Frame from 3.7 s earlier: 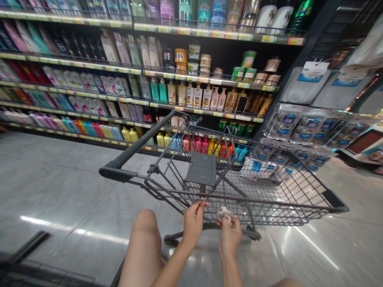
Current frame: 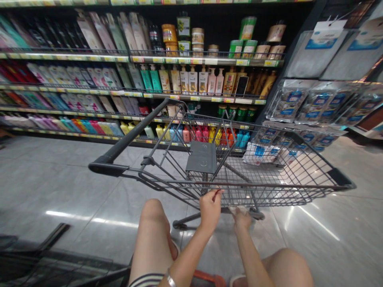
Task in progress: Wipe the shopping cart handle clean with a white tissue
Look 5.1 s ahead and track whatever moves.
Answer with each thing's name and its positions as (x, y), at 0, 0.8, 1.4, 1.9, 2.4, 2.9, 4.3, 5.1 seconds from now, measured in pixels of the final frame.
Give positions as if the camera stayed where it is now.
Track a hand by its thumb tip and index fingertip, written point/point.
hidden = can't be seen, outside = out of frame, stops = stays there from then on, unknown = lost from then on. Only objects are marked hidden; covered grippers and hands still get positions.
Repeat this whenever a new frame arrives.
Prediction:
crumpled white tissue: hidden (231, 205) (228, 199) (240, 192) (248, 190) (248, 191) (239, 209) (245, 216)

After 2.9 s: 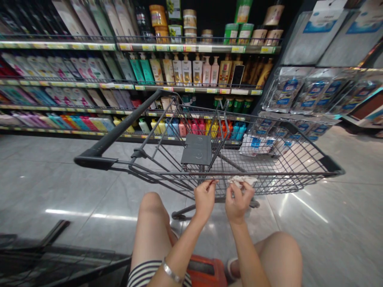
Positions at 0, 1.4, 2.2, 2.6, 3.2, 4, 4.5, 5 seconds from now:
crumpled white tissue: (242, 181) (235, 199) (241, 204) (238, 198) (233, 185) (247, 187) (246, 198) (245, 197)
left hand: (215, 182)/(219, 181) (214, 181)/(216, 179) (214, 181)/(216, 179) (214, 180)/(216, 179) (214, 179)/(216, 179) (215, 180)/(217, 178) (223, 195)/(227, 189) (226, 191)/(226, 181)
right hand: (230, 187)/(228, 185) (234, 195)/(237, 198) (242, 200)/(242, 202) unknown

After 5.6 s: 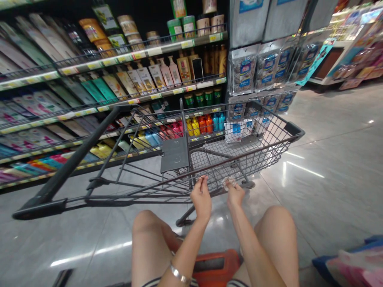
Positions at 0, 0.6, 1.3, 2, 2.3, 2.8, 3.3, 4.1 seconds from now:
crumpled white tissue: (227, 183) (228, 179) (231, 182) (233, 184) (231, 181) (234, 175) (230, 173) (199, 167)
dark gray wire shopping cart: (197, 155) (198, 155) (198, 155) (197, 155) (197, 155) (196, 155) (194, 155) (182, 148)
left hand: (205, 179)/(206, 176) (204, 178)/(208, 177) (204, 179)/(208, 178) (204, 179)/(208, 178) (204, 179)/(208, 178) (204, 180)/(208, 179) (202, 179)/(207, 179) (176, 171)/(182, 171)

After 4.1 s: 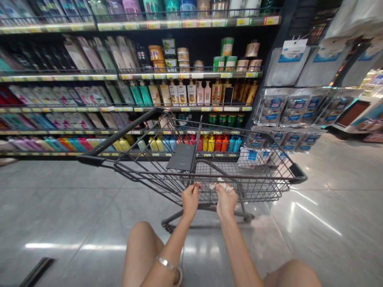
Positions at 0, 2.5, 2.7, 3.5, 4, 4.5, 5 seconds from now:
crumpled white tissue: (222, 187) (242, 212) (241, 210) (246, 202) (237, 206) (237, 195) (251, 215)
left hand: (198, 185)/(202, 186) (197, 188)/(199, 189) (197, 189)/(199, 189) (199, 195)/(199, 190) (222, 198)/(220, 190) (220, 191)/(223, 193) (219, 192)/(224, 195)
right hand: (217, 183)/(221, 183) (243, 207)/(244, 207) (241, 207)/(244, 207) (245, 200)/(248, 197) (235, 205)/(240, 205) (235, 194)/(239, 192) (252, 216)/(255, 213)

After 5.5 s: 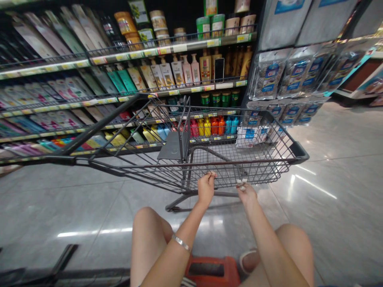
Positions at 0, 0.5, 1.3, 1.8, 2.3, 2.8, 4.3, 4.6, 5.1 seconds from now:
crumpled white tissue: (242, 187) (244, 180) (253, 171) (255, 181) (251, 186) (249, 191) (255, 173) (279, 181) (243, 175)
right hand: (241, 183)/(246, 183) (241, 178)/(247, 175) (253, 172)/(257, 169) (254, 182)/(259, 179) (250, 188)/(254, 187) (247, 187)/(253, 188) (252, 176)/(253, 169) (270, 178)/(284, 174) (239, 175)/(242, 170)

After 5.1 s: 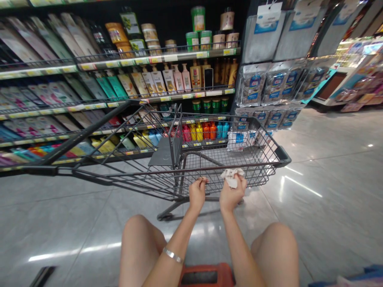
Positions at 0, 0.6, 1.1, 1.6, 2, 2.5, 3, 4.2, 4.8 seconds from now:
crumpled white tissue: (232, 177) (262, 177) (250, 173) (226, 180) (267, 179) (233, 181) (225, 182) (234, 189) (217, 184)
left hand: (205, 179)/(208, 181) (205, 180)/(209, 183) (205, 180)/(209, 182) (205, 179)/(208, 182) (205, 180)/(209, 182) (205, 179)/(209, 180) (204, 184)/(207, 181) (177, 185)/(175, 184) (183, 185)/(181, 185)
right hand: (228, 177)/(231, 173) (258, 177)/(272, 174) (244, 177)/(249, 168) (227, 186)/(225, 180) (262, 178)/(264, 177) (230, 182)/(233, 181) (222, 186)/(224, 183) (230, 188)/(235, 187) (213, 184)/(217, 185)

